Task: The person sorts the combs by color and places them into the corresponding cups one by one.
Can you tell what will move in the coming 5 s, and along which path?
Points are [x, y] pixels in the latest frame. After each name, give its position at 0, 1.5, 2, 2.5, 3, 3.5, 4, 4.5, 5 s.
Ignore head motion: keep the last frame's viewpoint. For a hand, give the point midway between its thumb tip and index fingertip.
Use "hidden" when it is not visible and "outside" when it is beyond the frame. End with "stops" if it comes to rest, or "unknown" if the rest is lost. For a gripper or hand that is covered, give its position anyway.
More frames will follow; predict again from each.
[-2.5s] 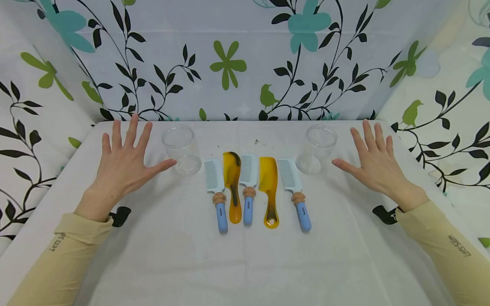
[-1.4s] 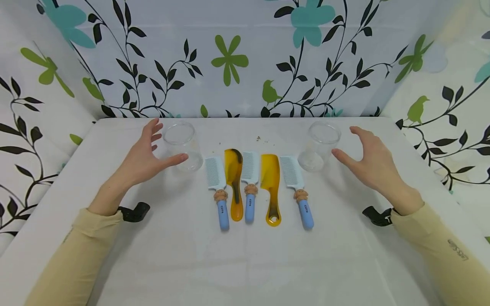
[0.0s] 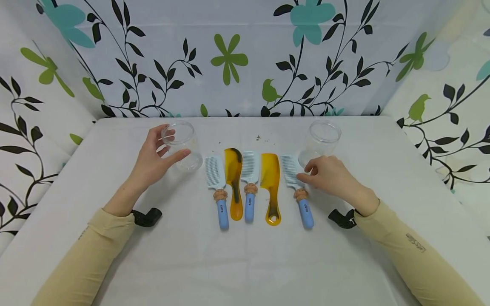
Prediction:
light blue comb with bear handle: [299, 190] [297, 190] [297, 190] [297, 189] [295, 183] [287, 165] [248, 135] [228, 118] [217, 106]
right hand: [298, 175] [291, 173] [291, 171] [291, 169] [291, 163] [285, 146] [250, 119] [231, 103] [219, 95]

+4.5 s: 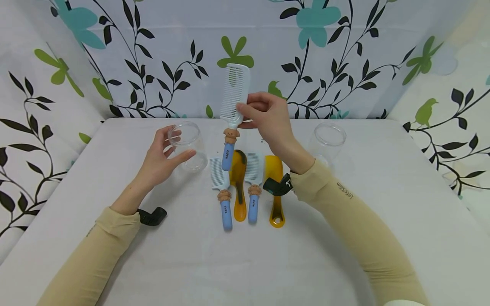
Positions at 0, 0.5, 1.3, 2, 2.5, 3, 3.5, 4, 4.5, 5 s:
light blue comb with bear handle: [234, 119] [222, 107] [196, 110] [178, 135] stops
right hand: [236, 104] [225, 97] [198, 105] [175, 125] [172, 130] [174, 130] [197, 132] [236, 139] [277, 141] [318, 128]

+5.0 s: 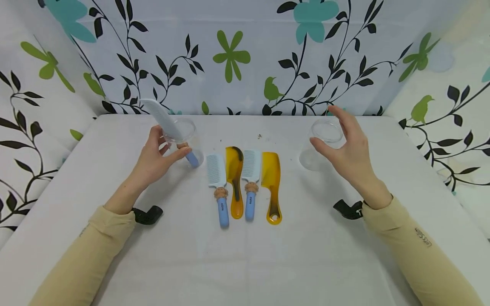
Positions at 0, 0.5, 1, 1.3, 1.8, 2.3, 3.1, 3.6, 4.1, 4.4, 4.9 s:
left hand: [176, 137] [175, 136] [170, 131] [149, 117] [185, 121] [260, 153] [280, 163] stops
right hand: [316, 125] [315, 134] stops

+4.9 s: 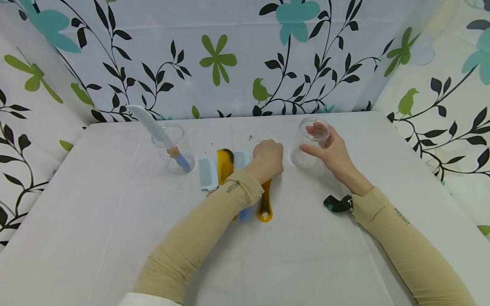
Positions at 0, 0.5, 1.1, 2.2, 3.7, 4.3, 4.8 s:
amber comb with hole in handle: [266, 186] [267, 185] [265, 181] [269, 176] [287, 112] [294, 96] [301, 109]
left hand: [272, 162] [272, 159] [271, 159] [265, 142] [258, 78] [260, 70] [280, 82]

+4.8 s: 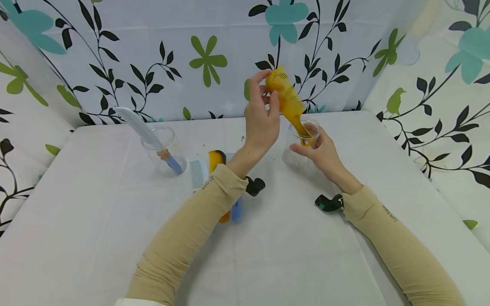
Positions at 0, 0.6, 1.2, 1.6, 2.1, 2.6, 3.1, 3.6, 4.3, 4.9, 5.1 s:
amber comb with hole in handle: [292, 110] [300, 123] [301, 133] [301, 133] [299, 132] stops
left hand: [269, 83] [288, 97] [293, 107] [291, 107] [286, 109] [275, 113] [247, 112] [205, 118] [101, 105] [132, 133] [145, 141]

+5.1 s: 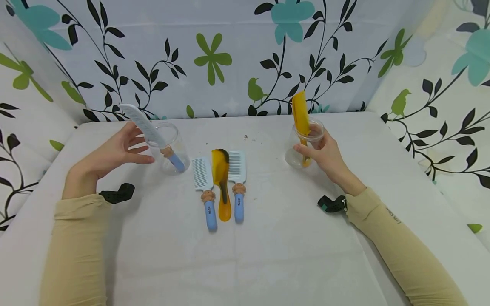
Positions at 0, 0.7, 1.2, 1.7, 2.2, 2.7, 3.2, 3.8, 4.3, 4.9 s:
left hand: [150, 138] [163, 140] stops
right hand: [297, 136] [301, 132] [315, 115] [305, 122] [272, 144] [246, 153] [235, 162] [234, 161] stops

